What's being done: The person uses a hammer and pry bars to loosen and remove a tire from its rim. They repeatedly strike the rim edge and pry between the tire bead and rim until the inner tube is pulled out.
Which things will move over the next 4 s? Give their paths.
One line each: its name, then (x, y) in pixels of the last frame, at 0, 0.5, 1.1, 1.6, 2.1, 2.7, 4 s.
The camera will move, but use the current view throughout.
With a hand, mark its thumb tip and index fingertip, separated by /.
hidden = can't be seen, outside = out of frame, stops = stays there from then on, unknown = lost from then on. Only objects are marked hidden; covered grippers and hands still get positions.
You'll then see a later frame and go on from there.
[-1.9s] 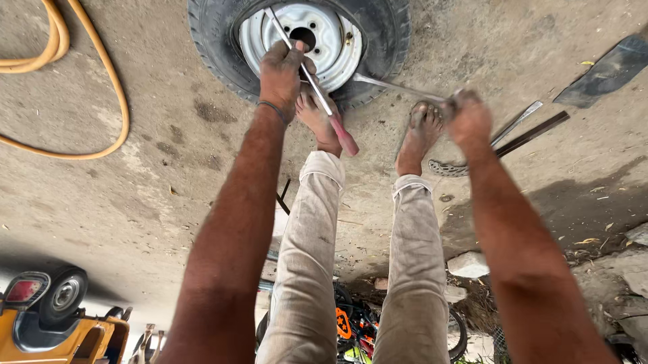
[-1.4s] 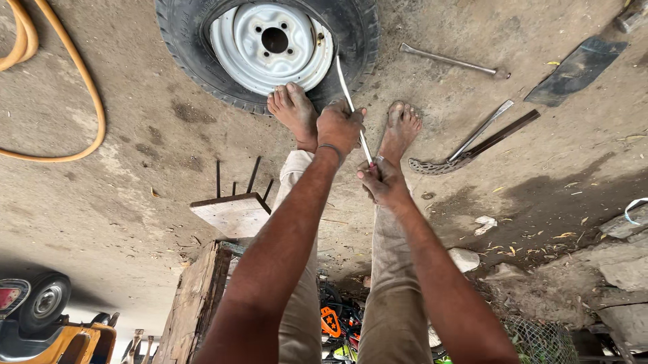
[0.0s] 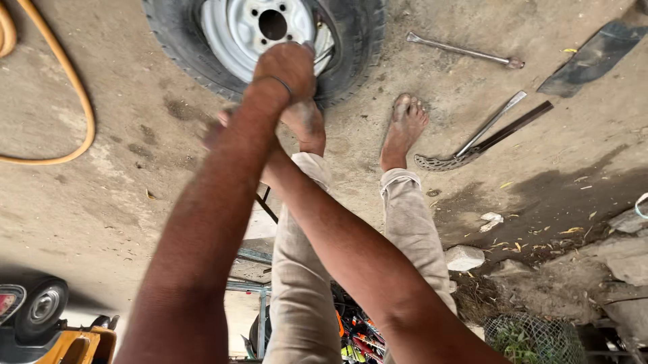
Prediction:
red-handled flat pry bar: (289, 69) (345, 127) (347, 126) (351, 119) (379, 85) (328, 77) (399, 43)
black tire on white steel rim: (271, 24) (271, 24) (271, 24) (271, 24) (299, 18) (314, 5) outside
left hand: (303, 74)/(302, 63) (347, 111)/(331, 111) (368, 128)/(347, 117) (365, 114)/(336, 103) (388, 58)/(390, 59) (240, 112)/(241, 117) (290, 87)/(303, 47)
right hand: (222, 104)/(223, 95) (342, 167)/(343, 172) (368, 168)/(366, 176) (369, 151)/(365, 163) (392, 121)/(370, 113) (299, 121)/(302, 120) (438, 45)/(461, 69)

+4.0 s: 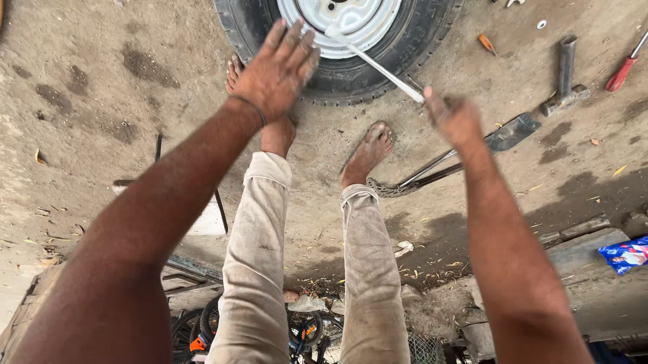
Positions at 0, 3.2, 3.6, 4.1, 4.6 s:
red-handled flat pry bar: (393, 78) (382, 69) (388, 72) (408, 120) (406, 118)
black tire on white steel rim: (339, 12) (359, 60) (355, 58) (349, 86) (345, 81)
left hand: (290, 84)/(316, 50) (312, 41)/(301, 42) (311, 75)/(246, 59) (302, 79)/(285, 84) (296, 114)/(282, 99)
right hand: (426, 91)/(434, 116) (400, 110)/(399, 92) (403, 103)/(401, 91) (405, 119)/(407, 109) (410, 118)/(410, 116)

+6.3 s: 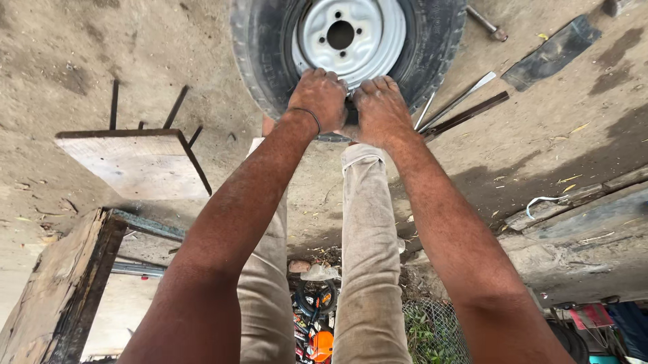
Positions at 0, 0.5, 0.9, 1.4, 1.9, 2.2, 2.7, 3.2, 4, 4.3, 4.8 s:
black tire on white steel rim: (342, 35) (342, 36) (338, 37) (339, 38) (339, 41) (340, 41) (340, 41) (340, 44) (459, 26) (486, 23) (456, 37)
left hand: (338, 106)/(331, 91) (324, 114)/(312, 108) (311, 114)/(306, 112) (320, 77)/(319, 75) (313, 90)/(313, 90) (318, 93)/(319, 91) (321, 102)/(320, 100) (321, 67)/(322, 62) (410, 2)/(389, 5) outside/(450, 6) (445, 41)/(418, 42)
right hand: (341, 136)/(360, 101) (323, 138)/(334, 117) (319, 152)/(327, 128) (315, 136)/(324, 113) (313, 147)/(325, 107) (313, 131)/(336, 83) (322, 123)/(334, 101) (326, 92)/(333, 84) (446, 56)/(427, 59) (504, 27)/(478, 31) (464, 64)/(443, 66)

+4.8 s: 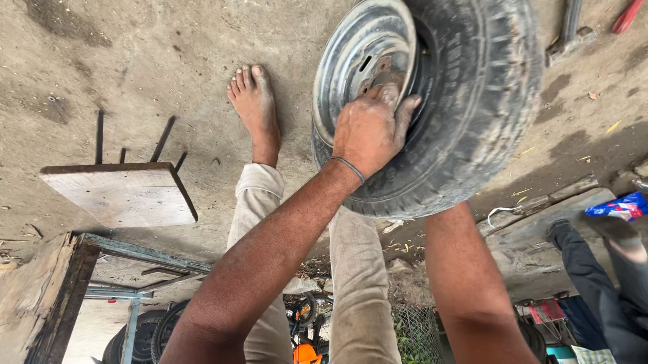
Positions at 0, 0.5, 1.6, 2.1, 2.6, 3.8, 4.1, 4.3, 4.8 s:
black tire on white steel rim: (423, 91) (414, 91) (385, 118) (393, 129) (372, 142) (400, 107) (372, 116) (352, 142) (371, 120)
left hand: (415, 98)/(392, 95) (383, 110)/(366, 102) (366, 123)/(354, 101) (393, 147)/(376, 144) (349, 168)/(338, 159) (394, 113)/(375, 106) (341, 140)/(325, 120) (328, 163)/(318, 148) (348, 148)/(335, 153)
right hand: (430, 111)/(413, 110) (437, 105)/(418, 103) (405, 133)/(387, 132) (406, 124)/(386, 123) (404, 135)/(384, 133) (414, 107)/(391, 105) (392, 105)/(370, 105) (392, 118)/(370, 118) (396, 150)/(373, 148)

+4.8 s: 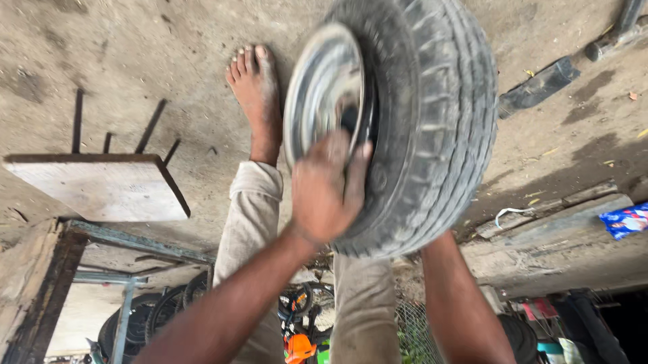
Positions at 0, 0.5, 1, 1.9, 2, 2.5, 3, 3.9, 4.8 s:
black tire on white steel rim: (393, 116) (433, 100) (365, 152) (402, 119) (384, 123) (350, 168) (402, 114) (386, 141) (238, 32)
left hand: (367, 150)/(351, 156) (444, 109)/(423, 98) (333, 165)/(314, 157) (360, 121)/(344, 99) (330, 143)/(315, 134) (325, 121)/(317, 138) (364, 125)/(352, 107) (360, 172)/(338, 169) (68, 16)/(97, 11)
right hand: (417, 151)/(390, 146) (459, 91)/(428, 82) (417, 120)/(388, 118) (463, 54)/(432, 46) (438, 55)/(410, 50) (415, 156)/(399, 145) (397, 153)/(378, 143) (421, 121)/(400, 125) (381, 127)/(388, 131)

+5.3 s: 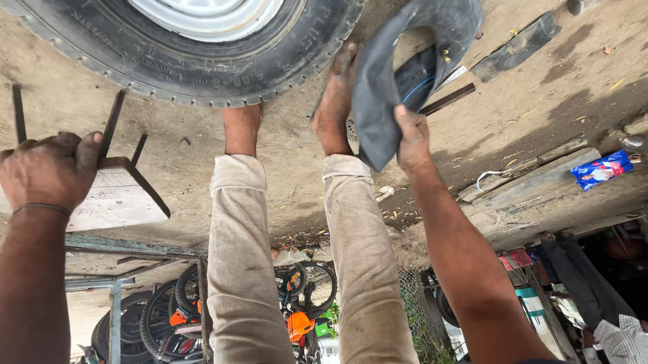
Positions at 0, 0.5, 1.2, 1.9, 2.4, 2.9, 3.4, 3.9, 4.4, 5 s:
black rubber inner tube: (405, 71) (417, 90) outside outside outside outside outside outside outside outside
left hand: (97, 140)/(74, 154) (215, 154)/(206, 158) (353, 193)/(346, 182) (363, 180)/(355, 175) (364, 174)/(355, 169) (360, 170)/(354, 166) (359, 170)/(352, 166) (359, 170)/(352, 167) (356, 165)/(351, 162) (342, 138)/(336, 130)
right hand: (403, 108)/(385, 110) (446, 123)/(409, 110) outside (271, 1)/outside unknown

